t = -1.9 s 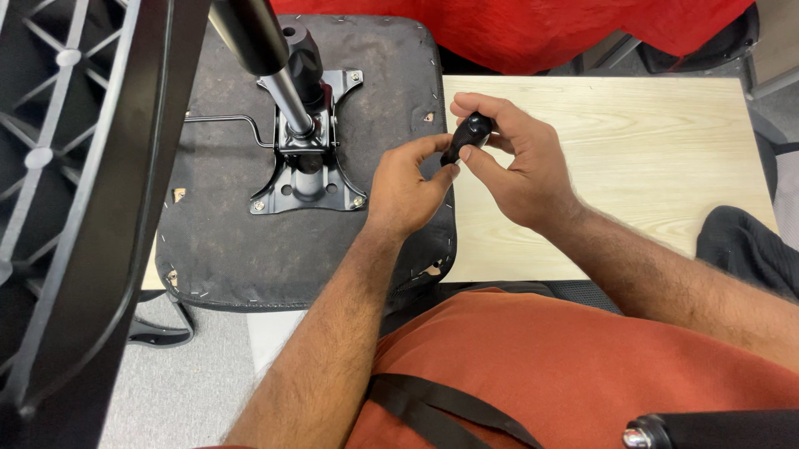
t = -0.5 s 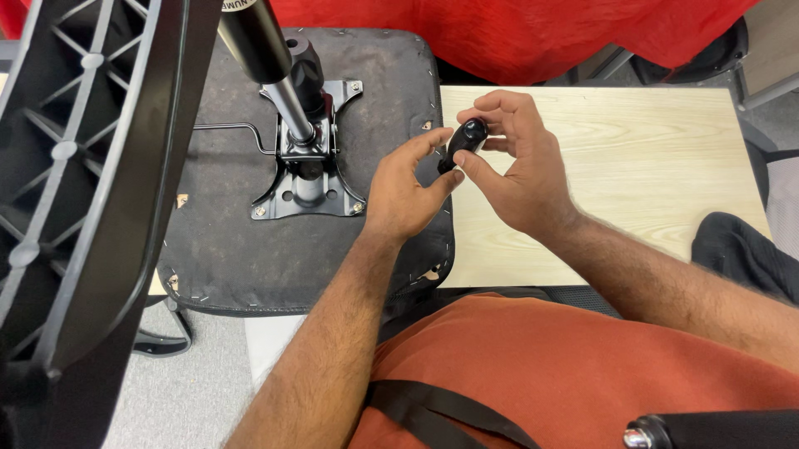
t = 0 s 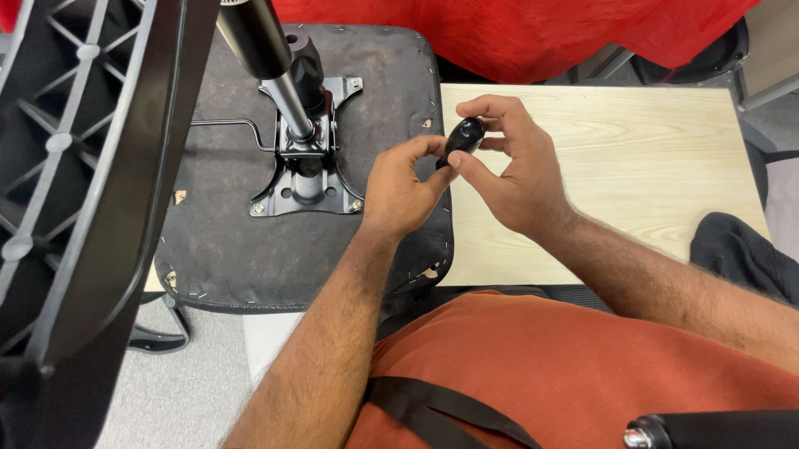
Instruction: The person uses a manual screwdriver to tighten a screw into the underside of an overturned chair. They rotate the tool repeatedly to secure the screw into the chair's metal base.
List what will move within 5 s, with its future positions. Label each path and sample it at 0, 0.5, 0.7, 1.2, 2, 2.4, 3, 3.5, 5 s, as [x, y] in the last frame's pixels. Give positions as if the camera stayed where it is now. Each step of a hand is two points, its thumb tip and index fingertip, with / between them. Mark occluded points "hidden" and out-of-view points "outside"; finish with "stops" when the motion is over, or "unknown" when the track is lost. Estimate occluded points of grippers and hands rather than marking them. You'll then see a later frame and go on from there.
left hand: [457, 169]/[453, 150] [455, 171]/[455, 136] [451, 167]/[450, 142] [443, 167]/[450, 125] [462, 174]/[456, 138] [462, 173]/[451, 146] [468, 120]/[489, 94] [484, 130]/[479, 115] [483, 145]/[469, 116]
right hand: [457, 159]/[469, 114] [461, 153]/[462, 111] [458, 159]/[463, 103] [465, 149]/[463, 99] [462, 157]/[462, 95] [454, 158]/[464, 116] [464, 152]/[480, 99] [448, 166]/[463, 130] [447, 176]/[458, 152]

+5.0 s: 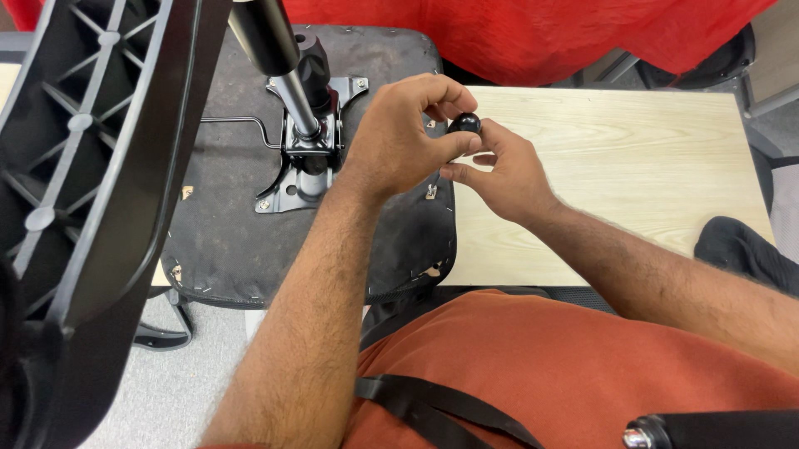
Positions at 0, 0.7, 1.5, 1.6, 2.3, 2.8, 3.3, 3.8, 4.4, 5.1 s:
left hand: [481, 140]/[467, 111] [481, 140]/[472, 105] [476, 136]/[477, 106] [483, 143]/[475, 115] [483, 148]/[470, 111] [475, 134]/[477, 107] [482, 148]/[494, 101] [489, 147]/[474, 102] [490, 154]/[470, 116] [489, 147]/[464, 114]
right hand: [444, 172]/[456, 147] [442, 173]/[449, 144] [443, 179]/[448, 132] [442, 177]/[451, 144] stops

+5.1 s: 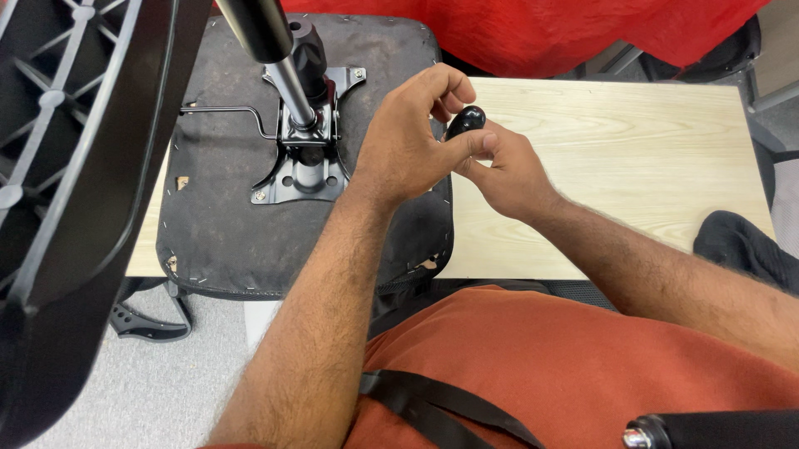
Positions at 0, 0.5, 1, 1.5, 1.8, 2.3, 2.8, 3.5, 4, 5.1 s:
black-handled screwdriver: [462, 126] [462, 123] [471, 122] [478, 119] [476, 121] [475, 122] [471, 118] [472, 122] [467, 120] [458, 122]
left hand: [495, 142]/[470, 109] [483, 125]/[472, 91] [475, 124]/[486, 85] [485, 125]/[493, 71] [488, 131]/[481, 97] [481, 126]/[492, 92] [481, 127]/[490, 67] [484, 121]/[496, 85] [487, 131]/[488, 75] [490, 129]/[458, 113]
right hand: [451, 157]/[453, 144] [442, 171]/[451, 145] [458, 149]/[448, 132] [463, 150]/[453, 135] [454, 159]/[455, 136] [459, 156]/[448, 141] [458, 155]/[449, 145] [456, 158]/[445, 140] [455, 160]/[449, 148] [447, 167]/[450, 154]

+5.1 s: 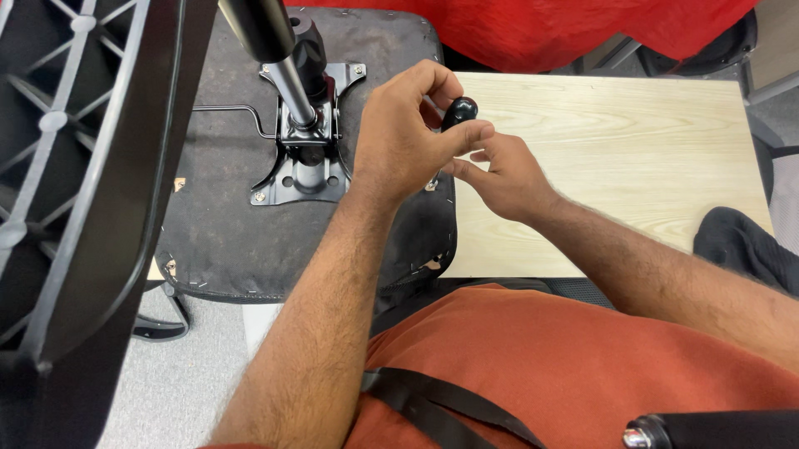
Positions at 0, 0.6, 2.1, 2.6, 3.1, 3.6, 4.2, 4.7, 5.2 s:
black-handled screwdriver: [456, 118] [493, 123] [479, 160] [458, 169] [444, 176] [442, 175] [434, 179] stops
silver screw: [431, 185] [435, 182] hidden [367, 205] [349, 200] [321, 190] [245, 190] [186, 190] [212, 184]
left hand: [489, 125]/[456, 109] [443, 189]/[441, 178] [389, 188]/[401, 192] [372, 210]/[376, 203] [349, 205]/[355, 200] [319, 190]/[327, 189] [207, 186]/[201, 191] [200, 194]/[181, 191] [236, 203]/[204, 170]
right hand: [445, 164]/[448, 151] [480, 146]/[473, 129] [475, 188]/[465, 172] [455, 196]/[444, 180] [443, 196]/[434, 183] [441, 189]/[440, 189] [434, 189]/[437, 189] [431, 198]/[435, 194] [438, 200]/[442, 199]

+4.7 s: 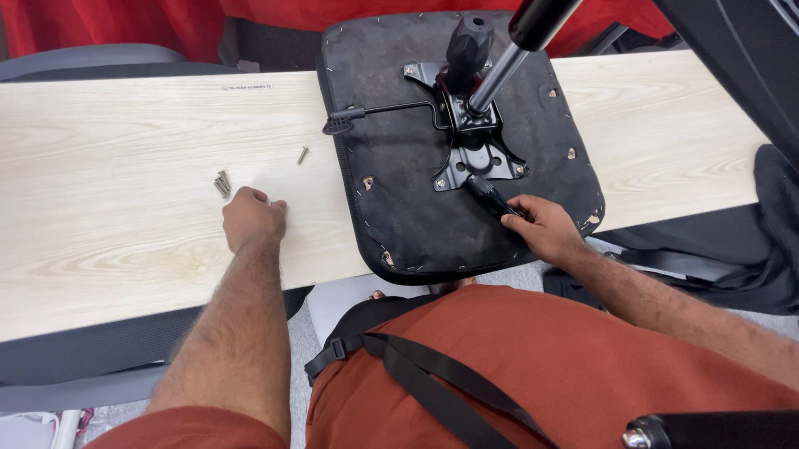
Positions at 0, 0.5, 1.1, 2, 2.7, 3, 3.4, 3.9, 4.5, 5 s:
black-handled screwdriver: [497, 206] [500, 204] [502, 199] [501, 205] [498, 155] [481, 140] [488, 136] [487, 139] hidden hidden
silver screw: [271, 203] [294, 198] [295, 156] [287, 157] [312, 175] stops
black wheeled chair base: [743, 56] [743, 56] [743, 56] [743, 56] [743, 56] [743, 56] [743, 56] [743, 56] [723, 115] [669, 103]
left hand: [283, 207]/[265, 203] [317, 216]/[287, 184] [321, 222]/[290, 183] [316, 215]/[297, 169] [424, 155]/[415, 126] [482, 127]/[494, 83] [494, 142]/[500, 111] [487, 134]/[502, 111] [599, 54]/[635, 81] [522, 31]/[586, 57]
right hand: [505, 219]/[505, 215] [509, 221]/[510, 219] [512, 215]/[512, 212] [511, 220]/[512, 220] [497, 178]/[497, 164] [466, 161]/[464, 153] [471, 161]/[469, 154] [470, 166]/[468, 163] [489, 174]/[491, 156] [523, 156]/[522, 121]

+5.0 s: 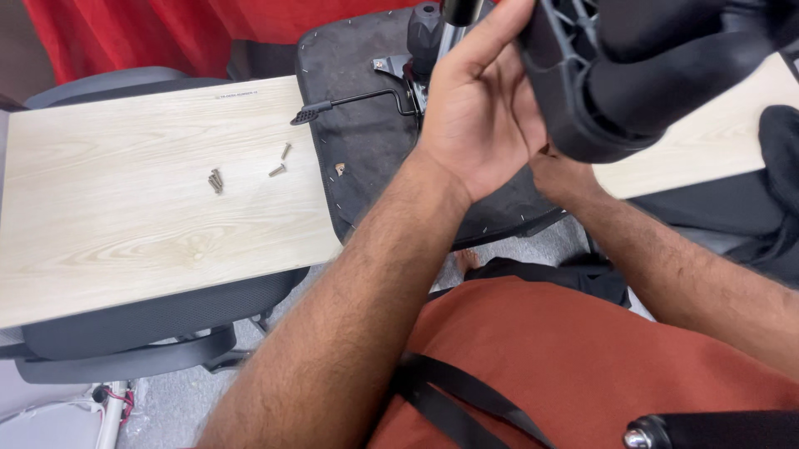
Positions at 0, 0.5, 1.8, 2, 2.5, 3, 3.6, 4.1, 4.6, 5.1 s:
black-handled screwdriver: hidden [507, 124] [487, 136] [479, 144] [471, 146] [485, 131] [482, 139] stops
black wheeled chair base: [637, 62] [395, 135] [246, 165] [246, 165] [234, 168] [261, 188] stops
left hand: [503, 13]/[568, 29] [400, 81]/[456, 94] [502, 134]/[508, 103] [524, 103]/[508, 63] [354, 84]/[452, 43] [493, 140]/[489, 94] [486, 151]/[489, 107] [496, 155]/[483, 121] [493, 151]/[491, 104] [501, 155]/[482, 120]
right hand: [526, 138]/[522, 102] [499, 149]/[492, 127] [474, 172]/[464, 159] [474, 171]/[461, 157] [469, 173]/[457, 156] [476, 164]/[466, 149] [475, 170]/[460, 158] [469, 173]/[462, 137] [473, 169]/[467, 155] [467, 173]/[466, 159]

